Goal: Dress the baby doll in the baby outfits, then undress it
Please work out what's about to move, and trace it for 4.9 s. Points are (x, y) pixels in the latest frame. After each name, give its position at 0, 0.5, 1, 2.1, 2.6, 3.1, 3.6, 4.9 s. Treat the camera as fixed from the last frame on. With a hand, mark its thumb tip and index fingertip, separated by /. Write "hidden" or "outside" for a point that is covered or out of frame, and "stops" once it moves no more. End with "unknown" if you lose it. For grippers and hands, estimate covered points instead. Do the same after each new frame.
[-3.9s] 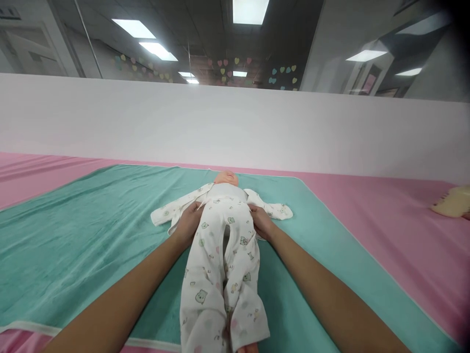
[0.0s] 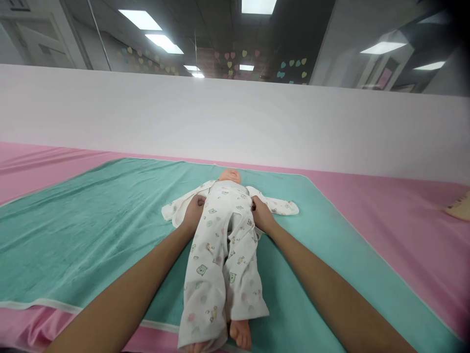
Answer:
white patterned baby pants: (225, 250) (227, 250) (230, 246) (230, 250) (229, 248) (229, 258) (226, 262) (231, 269)
left hand: (211, 205)/(206, 203) (211, 195)/(212, 193) (210, 197)/(212, 193) (207, 190)/(210, 195) (210, 196)/(209, 198) (227, 246)/(215, 242) (200, 277)/(196, 283) outside
right hand: (249, 210)/(252, 208) (232, 196)/(232, 191) (229, 183)/(232, 182) (239, 182)/(239, 187) (246, 196)/(248, 201) (244, 217)/(249, 223) (261, 323)/(265, 316) outside

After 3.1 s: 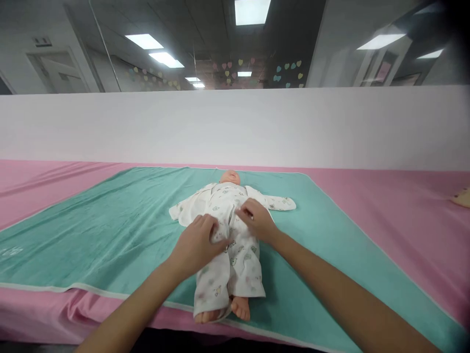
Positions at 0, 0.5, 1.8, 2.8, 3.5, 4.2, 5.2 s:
white patterned baby pants: (229, 250) (228, 253) (229, 259) (225, 263) stops
white patterned baby shirt: (229, 194) (229, 194) (229, 194) (229, 194) (229, 194) (228, 196) (222, 202)
left hand: (225, 236)/(215, 233) (201, 258)/(198, 264) (195, 345)/(190, 323) unknown
right hand: (240, 211)/(245, 217) (256, 301)/(260, 295) outside (248, 297)/(244, 301) (249, 209)/(251, 198) (260, 200)/(267, 207) (219, 185)/(220, 187)

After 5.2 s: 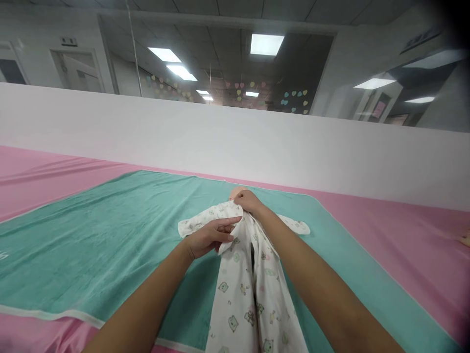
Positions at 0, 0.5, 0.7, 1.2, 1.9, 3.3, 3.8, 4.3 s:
white patterned baby shirt: (236, 220) (242, 221) (244, 222) (252, 223) (253, 225) (249, 223) (245, 226) (244, 226)
left hand: (234, 238)/(242, 218) (228, 239)/(237, 231) (221, 246)/(224, 241) (226, 249)/(233, 246) (225, 258)/(217, 262) (248, 258)/(257, 258) (235, 236)/(241, 230) (237, 243)/(245, 233)
right hand: (236, 202)/(236, 204) (248, 204)/(247, 198) (256, 229)/(242, 219) (246, 256)/(223, 255) (250, 246)/(244, 250) (249, 227)/(260, 239) (251, 208)/(263, 211) (241, 198)/(244, 200)

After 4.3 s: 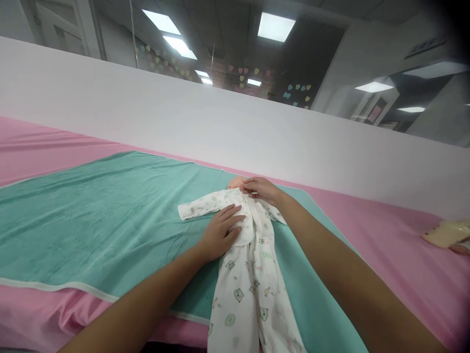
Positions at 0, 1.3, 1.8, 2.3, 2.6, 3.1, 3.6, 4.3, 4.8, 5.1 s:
left hand: (239, 228)/(246, 219) (241, 190)/(245, 190) (248, 191)/(246, 193) (246, 188)/(245, 189) (249, 190)/(245, 194) (247, 190)/(245, 191) (249, 190)/(246, 189) (246, 192)/(244, 187) stops
right hand: (244, 185)/(246, 188) (243, 189)/(246, 197) (251, 188)/(252, 194) (250, 192)/(249, 192) (249, 193)/(248, 193) (249, 196)/(247, 193) (246, 197)/(244, 193) (249, 188)/(247, 193) (246, 190)/(247, 194) (246, 191)/(250, 197)

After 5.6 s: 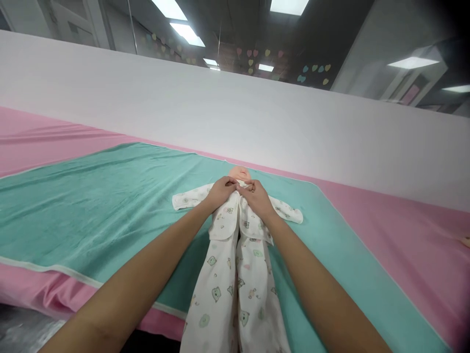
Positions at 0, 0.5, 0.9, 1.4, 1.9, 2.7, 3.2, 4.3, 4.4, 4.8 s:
left hand: (237, 185)/(238, 185) (241, 196)/(243, 191) (240, 196)/(240, 198) (237, 191)/(236, 196) (237, 191)/(237, 197) (236, 198)/(238, 198) (237, 197)/(237, 195) (244, 217)/(242, 214) stops
right hand: (240, 187)/(244, 184) (247, 190)/(246, 194) (244, 191)/(244, 193) (240, 197)/(241, 193) (237, 201)/(240, 194) (240, 199)/(241, 200) (244, 197)/(245, 199) (245, 212)/(249, 214) (246, 210)/(247, 214) (248, 208)/(247, 211)

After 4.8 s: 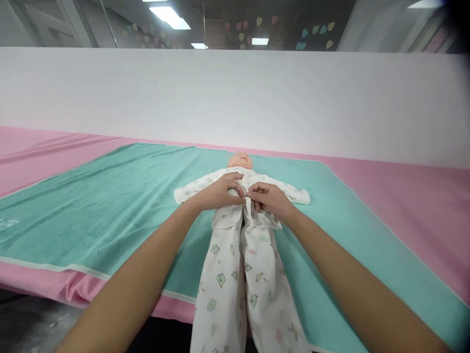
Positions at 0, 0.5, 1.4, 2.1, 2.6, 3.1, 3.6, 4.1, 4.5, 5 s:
left hand: (245, 201)/(244, 199) (247, 193)/(246, 194) (241, 193)/(243, 196) (240, 192)/(245, 182) (234, 186)/(247, 182) (235, 186)/(247, 177) (235, 181)/(244, 169) (234, 182)/(240, 168) (231, 177)/(236, 168) (177, 181)/(175, 187)
right hand: (248, 193)/(248, 197) (250, 193)/(250, 196) (243, 196)/(249, 198) (246, 194)/(251, 192) (245, 195)/(240, 194) (248, 178)/(243, 171) (245, 181)/(241, 176) (245, 183)/(240, 174) (245, 182)/(241, 171) (304, 191)/(304, 195)

